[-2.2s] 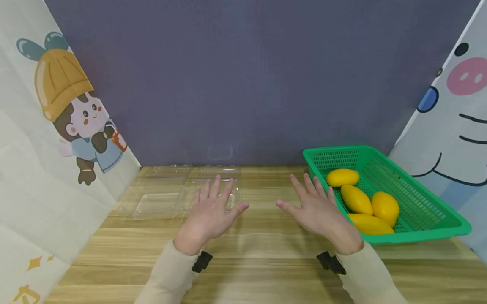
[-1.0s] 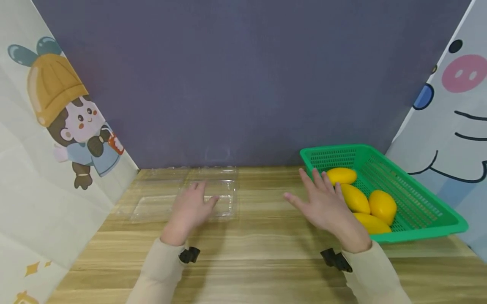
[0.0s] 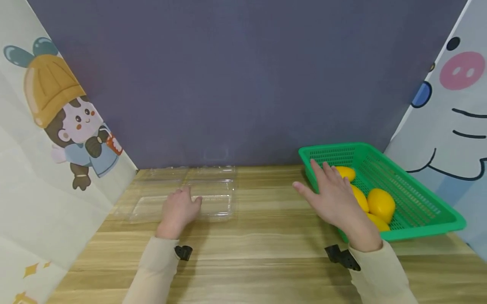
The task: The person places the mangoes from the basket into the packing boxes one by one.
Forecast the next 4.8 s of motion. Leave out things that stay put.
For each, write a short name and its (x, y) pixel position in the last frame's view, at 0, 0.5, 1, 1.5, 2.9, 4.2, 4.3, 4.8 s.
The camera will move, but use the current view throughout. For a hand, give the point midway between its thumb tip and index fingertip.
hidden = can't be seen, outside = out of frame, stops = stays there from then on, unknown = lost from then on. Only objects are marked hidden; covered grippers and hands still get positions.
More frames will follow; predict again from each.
clear plastic clamshell box: (210, 193) (209, 192) (212, 192) (215, 193) (232, 194) stops
yellow mango: (375, 223) (375, 223) (375, 223) (375, 223) (375, 223) (375, 223) (375, 223) (361, 221)
left hand: (194, 193) (186, 196) (186, 203) (185, 208) (203, 202) stops

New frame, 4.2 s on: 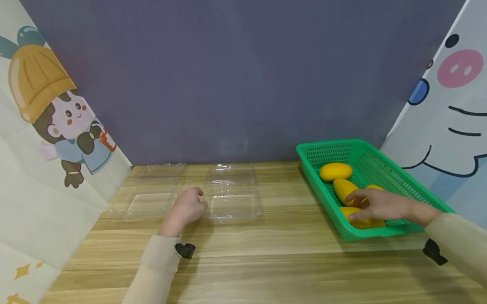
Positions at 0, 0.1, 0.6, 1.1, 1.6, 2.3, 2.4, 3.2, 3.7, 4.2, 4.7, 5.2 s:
clear plastic clamshell box: (233, 193) (233, 193) (232, 192) (233, 192) (233, 193) (234, 193) (234, 193) (235, 192) (238, 192) (243, 193) (246, 194) (250, 195)
yellow mango: (361, 219) (361, 219) (360, 219) (360, 216) (358, 213) (356, 212) (355, 211) (353, 209) (349, 199) (341, 187) (331, 182) (319, 180)
left hand: (204, 200) (204, 200) (204, 200) (204, 199) (204, 200) (204, 199) (204, 199) (206, 199) (209, 199) (214, 199) (218, 199) (222, 200)
right hand: (352, 211) (352, 212) (353, 221) (353, 218) (355, 209) (353, 205) (353, 204) (351, 200) (348, 188) (338, 177) (327, 172) (312, 174)

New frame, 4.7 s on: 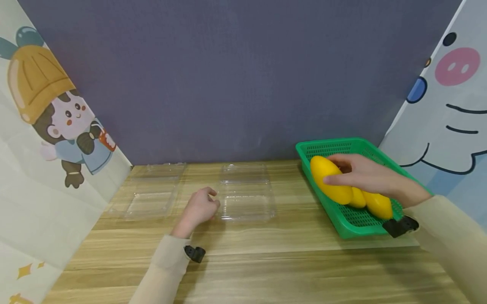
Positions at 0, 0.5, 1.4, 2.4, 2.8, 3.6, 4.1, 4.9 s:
clear plastic clamshell box: (247, 193) (250, 194) (256, 195) (259, 196) stops
yellow mango: (331, 180) (319, 178) (296, 180) (282, 185) (274, 190) (266, 193) (263, 194) (258, 201)
left hand: (218, 198) (222, 199) (228, 201) (230, 202) (231, 203) stops
right hand: (326, 171) (312, 173) (287, 174) (273, 179) (265, 184) (259, 187) (256, 188) (251, 196)

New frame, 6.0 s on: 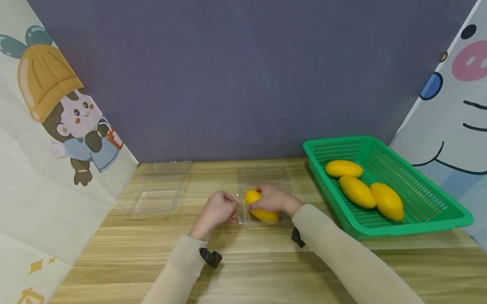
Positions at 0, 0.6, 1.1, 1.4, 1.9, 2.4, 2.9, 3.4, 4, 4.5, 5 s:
right hand: (255, 201) (252, 203) (252, 202) (252, 203) (254, 201) (253, 192) (259, 192) unknown

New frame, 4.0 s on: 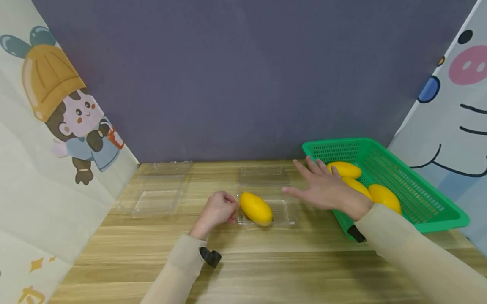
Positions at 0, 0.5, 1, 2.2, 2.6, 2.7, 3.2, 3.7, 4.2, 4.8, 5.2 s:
yellow mango: (357, 189) (357, 189) (357, 189) (357, 189) (357, 189) (357, 189) (357, 189) (357, 189) (347, 192) (345, 187) (346, 183)
right hand: (291, 174) (307, 163) (320, 151) (339, 162) (342, 168) (344, 169) (346, 170) (345, 177) (344, 184) (344, 178) (345, 172)

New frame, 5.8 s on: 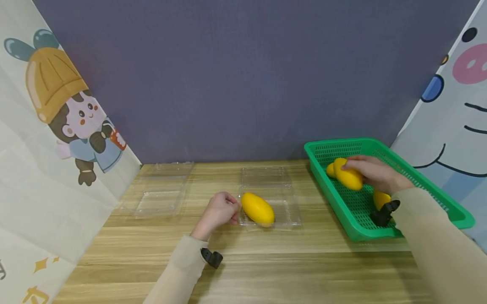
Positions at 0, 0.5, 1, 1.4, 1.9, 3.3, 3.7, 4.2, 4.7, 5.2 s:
yellow mango: (348, 174) (349, 170) (341, 165) (331, 163) (322, 167) (296, 181) (291, 186) (287, 193) (282, 199) (280, 202)
right hand: (348, 163) (349, 157) (341, 152) (331, 150) (322, 153) (293, 168) (289, 174) (283, 183) (278, 190) (275, 193)

